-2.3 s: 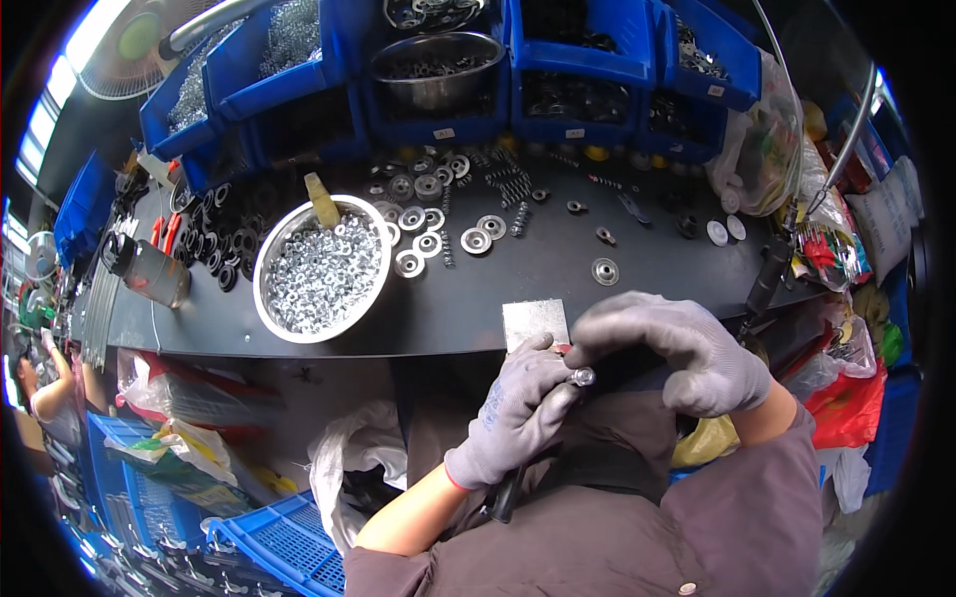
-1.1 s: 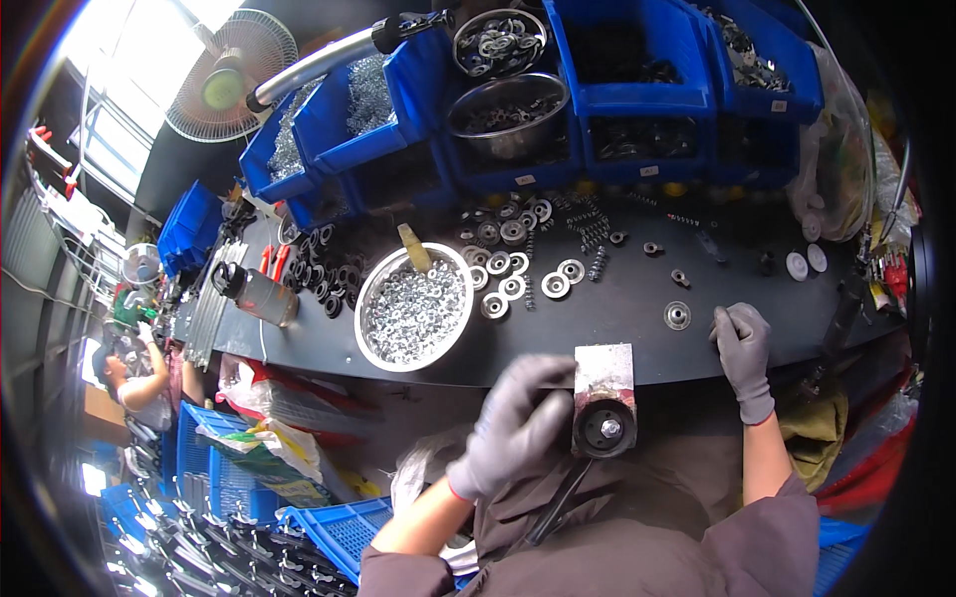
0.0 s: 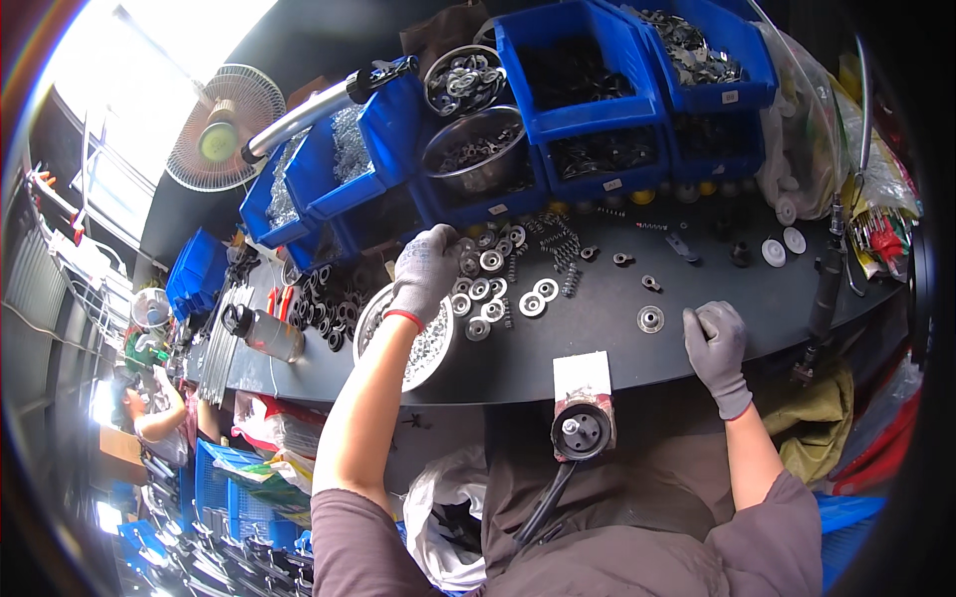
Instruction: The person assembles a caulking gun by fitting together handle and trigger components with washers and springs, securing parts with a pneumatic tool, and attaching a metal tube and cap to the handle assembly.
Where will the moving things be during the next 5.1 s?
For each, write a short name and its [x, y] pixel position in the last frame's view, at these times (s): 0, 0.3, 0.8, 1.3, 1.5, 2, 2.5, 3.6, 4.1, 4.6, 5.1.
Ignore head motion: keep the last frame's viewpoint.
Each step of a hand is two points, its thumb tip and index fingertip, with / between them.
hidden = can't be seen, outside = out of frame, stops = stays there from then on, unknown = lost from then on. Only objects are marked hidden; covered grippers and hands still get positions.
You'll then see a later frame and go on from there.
black caulking gun handle assembly with rod: [580, 436] [580, 436] [580, 436] [580, 436] [580, 436] [580, 436] [580, 436] [580, 436] [580, 436] [580, 436] [549, 497]
round metal washer disc: hidden hidden [588, 390] [580, 404] [587, 408] [641, 417] [641, 417] hidden hidden hidden hidden
white plastic plunger disc: [774, 252] [774, 252] [774, 252] [774, 252] [774, 252] [744, 335] [595, 436] [584, 423] [581, 429] [571, 435] [571, 435]
left hand: [458, 246]/[451, 239] [453, 250]/[447, 248] [559, 390]/[558, 393] [567, 402]/[560, 404] [567, 405]/[556, 405] [428, 366]/[418, 345] [410, 342]/[403, 337] [556, 447]/[571, 429] [554, 445]/[565, 426] [516, 458]/[512, 415] [600, 451]/[601, 414]
right hand: [689, 314]/[703, 337] [691, 313]/[703, 335] [689, 309]/[703, 329] [709, 296]/[715, 299] [767, 259]/[776, 244] [745, 375]/[756, 329] [616, 423]/[604, 377] [582, 462]/[577, 385] [591, 462]/[554, 397] [632, 412]/[616, 348] [623, 418]/[613, 407]

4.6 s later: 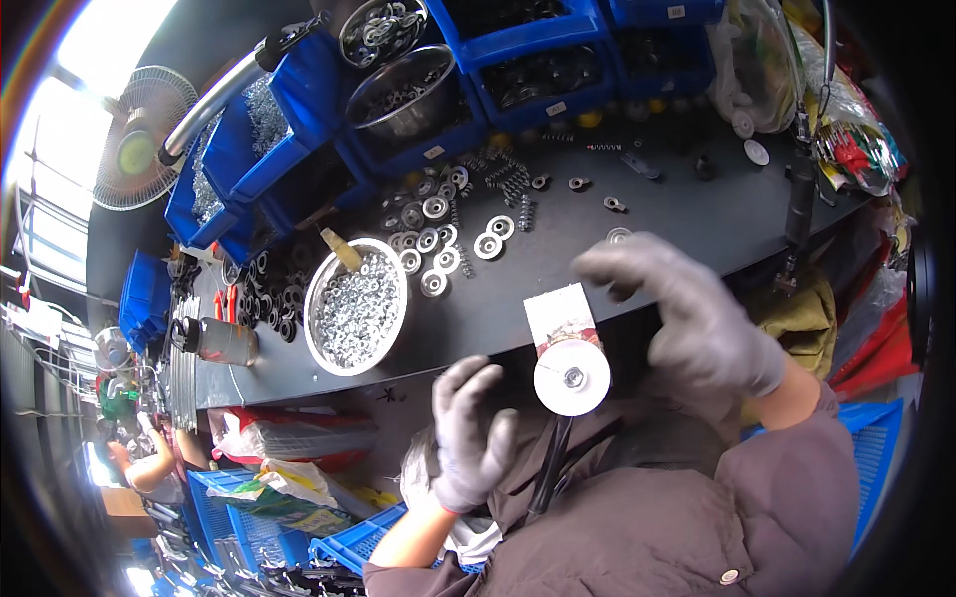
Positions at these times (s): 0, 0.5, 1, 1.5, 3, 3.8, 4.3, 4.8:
black caulking gun handle assembly with rod: [557, 433] [553, 453] [553, 469] [568, 384] [575, 398] stops
shiny metal tube: hidden hidden hidden hidden hidden hidden [730, 562] [828, 490]
left hand: [508, 418]/[492, 371] [596, 392]/[590, 351] [599, 392]/[599, 362] [545, 381]/[534, 368] [574, 355]/[564, 335] [585, 391]/[585, 364] [526, 343]/[519, 306] [456, 352]/[420, 319]
right hand: [639, 343]/[602, 274] [629, 352]/[610, 342] [633, 417]/[585, 337] [592, 418]/[578, 327] [576, 396]/[620, 322] [744, 527]/[741, 532] [728, 543]/[741, 544] unknown

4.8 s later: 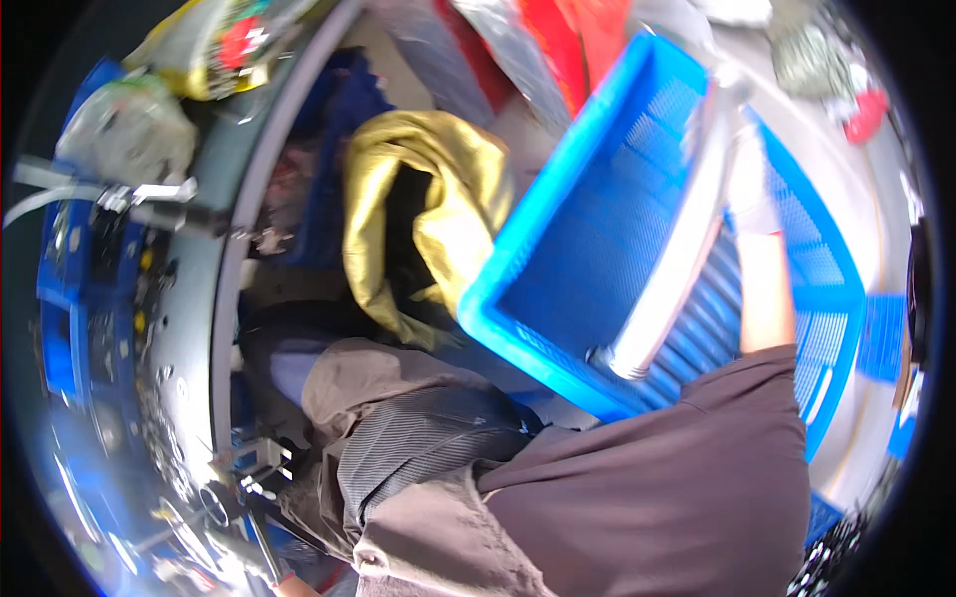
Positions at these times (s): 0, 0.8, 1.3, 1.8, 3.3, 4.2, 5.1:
black caulking gun handle assembly with rod: [232, 507] [231, 488] [207, 568] [214, 560] [284, 582] [243, 591] outside
shiny metal tube: [680, 239] [81, 519] [61, 488] [175, 391] [255, 503] [222, 512] [224, 564]
black tube end cap: hidden hidden hidden hidden [143, 470] [135, 468] [154, 522]
left hand: [226, 504]/[203, 502] [274, 453]/[225, 448] [246, 560]/[198, 489] [248, 534]/[190, 536] [327, 579]/[300, 552] [288, 581]/[249, 560] [263, 589]/[225, 586]
right hand: [734, 113]/[706, 110] [138, 551]/[115, 529] [151, 594]/[134, 559] [217, 518]/[218, 515] [172, 506]/[129, 450] [131, 469]/[126, 422] [166, 488]/[125, 453]

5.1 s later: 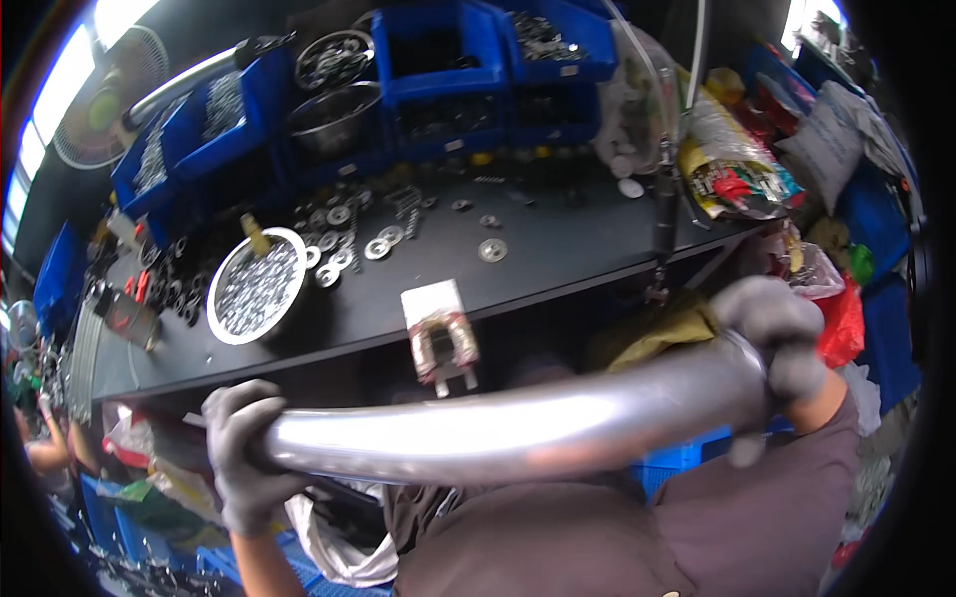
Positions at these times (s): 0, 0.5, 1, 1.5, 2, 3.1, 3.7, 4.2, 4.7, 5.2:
black caulking gun handle assembly with rod: [261, 445] [328, 431] [247, 405] [328, 419] [325, 383] hidden hidden hidden hidden hidden
shiny metal tube: [515, 433] [501, 356] [407, 255] [127, 416] [152, 334] hidden hidden hidden hidden hidden
black tube end cap: [762, 373] [752, 254] [696, 79] hidden [43, 299] hidden hidden hidden hidden hidden
left hand: [306, 449]/[274, 401] [355, 435]/[327, 374] [286, 403]/[233, 371] [179, 441]/[201, 351] [201, 341]/[241, 315] unknown
right hand: [715, 355]/[697, 290] [716, 290]/[696, 251] [665, 209]/[633, 211] [506, 382]/[496, 398] [529, 408]/[497, 410] [400, 310]/[379, 330] [386, 366]/[364, 379] [388, 377]/[363, 381] [403, 380]/[374, 384] [509, 325]/[476, 311]

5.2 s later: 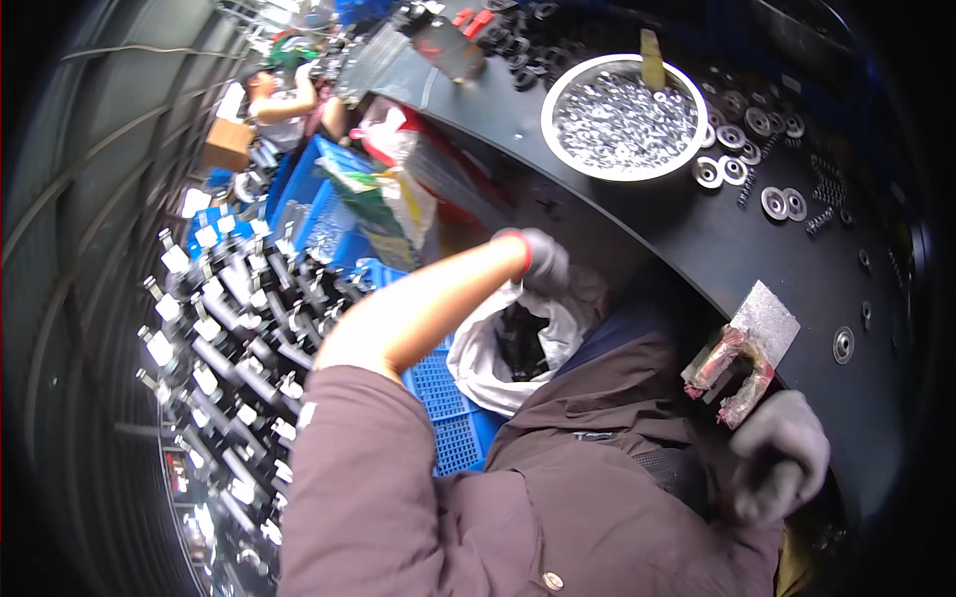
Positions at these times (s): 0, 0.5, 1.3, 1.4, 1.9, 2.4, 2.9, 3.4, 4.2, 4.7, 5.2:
black caulking gun handle frame: hidden hidden hidden [522, 346] [525, 283] [667, 221] [776, 106] [867, 163] [865, 136] [887, 172] [894, 226]
small coil spring: hidden hidden hidden hidden hidden hidden [832, 140] [883, 203] [875, 180] [881, 201] hidden
flat metal release plate: [893, 317] [893, 317] [893, 317] [893, 317] [893, 317] [893, 317] [893, 317] [893, 317] [893, 317] [891, 309] [914, 289]
left hand: [538, 296]/[530, 286] [590, 350]/[589, 352] [541, 373]/[533, 356] [541, 352]/[531, 329] [521, 319]/[558, 253] [588, 248]/[661, 240] [760, 115]/[780, 114] [865, 200]/[863, 175] [865, 179]/[860, 153] [882, 194]/[875, 192] [889, 255]/[888, 251]
right hand: [773, 470]/[779, 429] [888, 411]/[901, 396] [854, 395]/[864, 384] [847, 384]/[856, 372] [862, 224]/[864, 219] [820, 163]/[824, 154] [836, 158]/[835, 151] [890, 229]/[885, 219] [883, 197]/[880, 187] [886, 344]/[894, 334] unknown

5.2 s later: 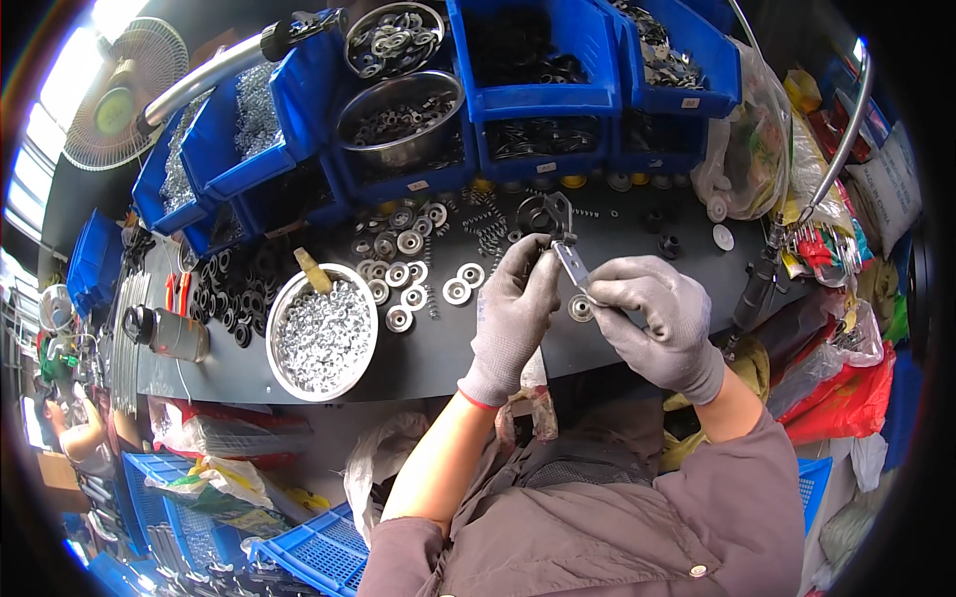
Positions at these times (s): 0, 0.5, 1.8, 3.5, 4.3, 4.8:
black caulking gun handle frame: [547, 224] [527, 197] [567, 257] [578, 266] [557, 351] [554, 344]
flat metal release plate: [574, 269] [544, 188] [529, 288] hidden hidden hidden
left hand: [553, 251]/[556, 240] [544, 225]/[559, 208] [540, 335]/[550, 303] [581, 352]/[560, 279] [556, 437]/[545, 354] [566, 425]/[545, 343]
right hand: [601, 310]/[606, 294] [562, 258]/[559, 226] [586, 259]/[578, 257] [811, 248]/[804, 244] [797, 232]/[803, 245] [815, 318]/[808, 325]

